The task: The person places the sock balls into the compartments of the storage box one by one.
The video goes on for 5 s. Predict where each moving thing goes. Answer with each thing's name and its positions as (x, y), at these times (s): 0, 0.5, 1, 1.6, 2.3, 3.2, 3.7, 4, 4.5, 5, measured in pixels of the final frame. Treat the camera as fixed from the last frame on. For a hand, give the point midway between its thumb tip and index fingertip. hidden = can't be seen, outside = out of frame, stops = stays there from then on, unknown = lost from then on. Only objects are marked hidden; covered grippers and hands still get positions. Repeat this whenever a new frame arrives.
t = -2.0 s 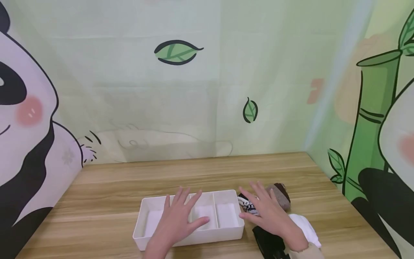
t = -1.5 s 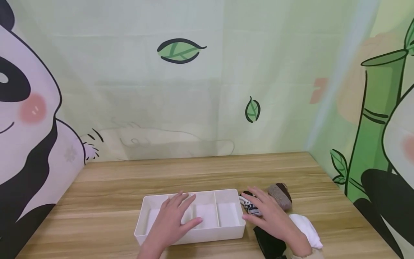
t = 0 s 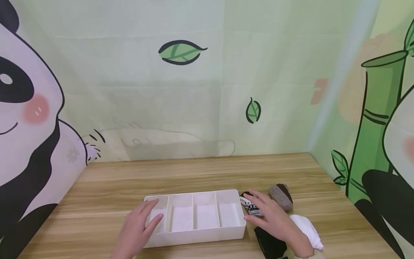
left hand: (163, 200) (151, 200) (147, 204) (145, 211) stops
right hand: (239, 199) (239, 199) (239, 200) (240, 201) (245, 202) (262, 210) (274, 216) (282, 218) (292, 219) (293, 220)

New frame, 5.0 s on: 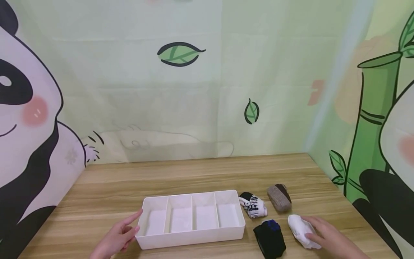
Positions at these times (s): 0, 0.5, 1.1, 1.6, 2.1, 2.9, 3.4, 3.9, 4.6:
white sock ball: (303, 232) (301, 232) (300, 233) (301, 233) (296, 225) (280, 216) (270, 210) (260, 207) (246, 202)
right hand: (291, 220) (287, 218) (282, 222) (285, 220) (282, 211) (268, 203) (260, 197) (251, 195) (238, 191)

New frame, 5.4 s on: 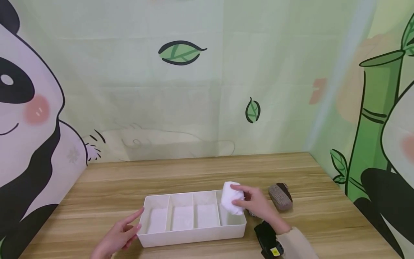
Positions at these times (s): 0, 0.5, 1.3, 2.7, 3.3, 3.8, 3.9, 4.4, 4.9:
white sock ball: (232, 198) (229, 202) (229, 208) stops
right hand: (228, 189) (225, 192) (223, 198) (229, 200) (237, 204) (244, 211) (245, 212) (254, 218) (258, 223)

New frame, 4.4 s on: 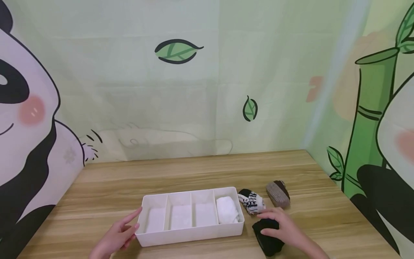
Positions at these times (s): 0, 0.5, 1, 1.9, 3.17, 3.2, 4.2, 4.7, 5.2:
black sock ball with blue trim: (268, 237) (268, 237) (268, 237) (268, 236) (268, 220) (269, 219) (253, 200) (238, 199) (225, 199)
right hand: (252, 215) (256, 221) (256, 219) (255, 217) (261, 201) (261, 200) (249, 186) (236, 185) (222, 185)

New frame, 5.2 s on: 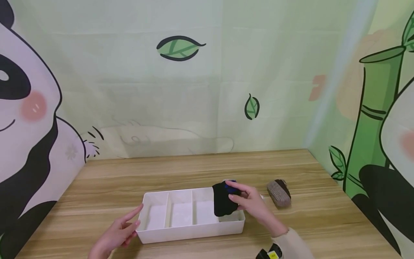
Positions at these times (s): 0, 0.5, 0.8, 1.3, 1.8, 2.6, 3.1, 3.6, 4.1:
black sock ball with blue trim: (226, 198) (215, 198) (211, 200) (207, 204) (205, 206) (201, 207) stops
right hand: (223, 184) (213, 183) (208, 185) (202, 190) (200, 191) (206, 191) (215, 188) (225, 187) (237, 185)

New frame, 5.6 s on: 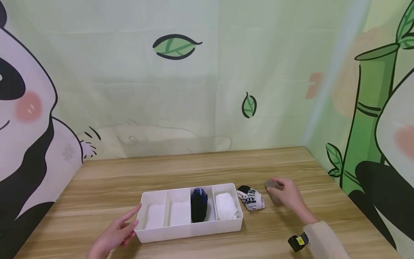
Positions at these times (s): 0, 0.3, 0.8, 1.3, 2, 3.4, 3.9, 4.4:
gray-brown sock ball: (276, 191) (276, 191) (275, 191) (275, 191) (274, 192) (272, 191) (267, 183) (259, 182)
right hand: (263, 179) (264, 178) (266, 179) (265, 182) (260, 184) (259, 181) (256, 175) (249, 173)

